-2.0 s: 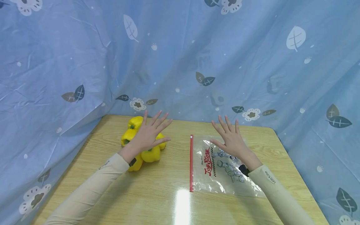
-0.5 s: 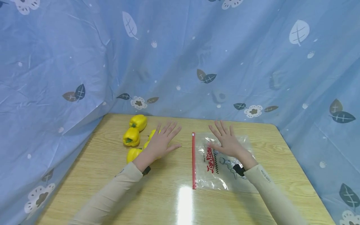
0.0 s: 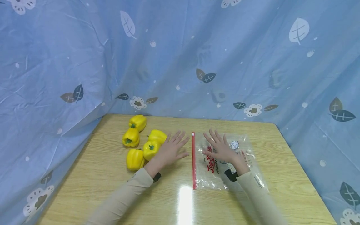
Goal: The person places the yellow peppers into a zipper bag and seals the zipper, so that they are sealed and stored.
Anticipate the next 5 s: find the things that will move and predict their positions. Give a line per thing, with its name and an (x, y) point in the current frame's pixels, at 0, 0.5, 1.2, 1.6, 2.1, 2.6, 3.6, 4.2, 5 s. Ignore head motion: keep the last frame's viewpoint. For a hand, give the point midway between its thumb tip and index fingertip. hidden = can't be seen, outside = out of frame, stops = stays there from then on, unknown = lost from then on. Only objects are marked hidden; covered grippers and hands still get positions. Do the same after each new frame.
left hand: (189, 146) (192, 154) unknown
right hand: (205, 143) (201, 149) (197, 154) (196, 155) (196, 156) (197, 154) (195, 152) (196, 152) (200, 147)

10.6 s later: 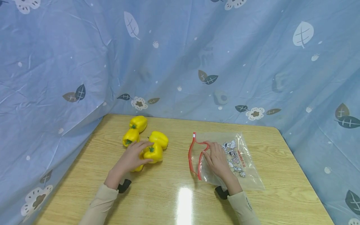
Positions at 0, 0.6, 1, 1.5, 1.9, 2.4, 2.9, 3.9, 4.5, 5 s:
yellow bell pepper: (153, 153) (159, 151) (164, 152) (171, 152) (175, 152) (180, 154) (186, 155) (188, 156) (191, 153) (193, 152)
left hand: (153, 153) (157, 152) (163, 152) (167, 154) (171, 154) (176, 156) (182, 157) (183, 158) (186, 157) (189, 155)

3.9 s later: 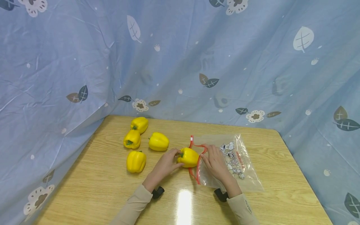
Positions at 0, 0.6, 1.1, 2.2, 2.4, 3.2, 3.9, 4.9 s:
yellow bell pepper: (188, 157) (192, 155) (194, 154) stops
left hand: (184, 160) (187, 158) (190, 157) (194, 154) (194, 155) (194, 155) (189, 157) (174, 158)

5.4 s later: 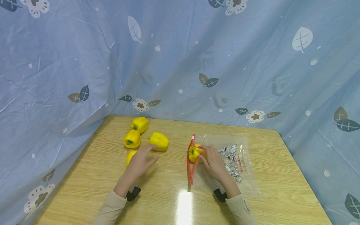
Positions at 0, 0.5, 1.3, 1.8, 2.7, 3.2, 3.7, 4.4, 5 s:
yellow bell pepper: (132, 157) (132, 157) (136, 163) (134, 163) (139, 162) (147, 160) (159, 160) (171, 161) (182, 162)
left hand: (159, 154) (147, 152) (141, 155) (138, 155) (141, 154) (147, 155) (156, 157) (168, 159) (179, 160)

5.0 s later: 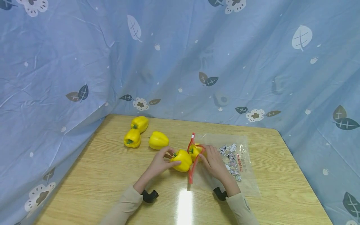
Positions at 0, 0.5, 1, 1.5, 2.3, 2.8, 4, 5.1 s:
yellow bell pepper: (181, 161) (185, 163) (188, 163) (191, 165) (192, 167) (194, 167) (201, 168) (203, 168)
left hand: (179, 159) (183, 161) (186, 163) (188, 166) (184, 169) (186, 170) (195, 172) (185, 163)

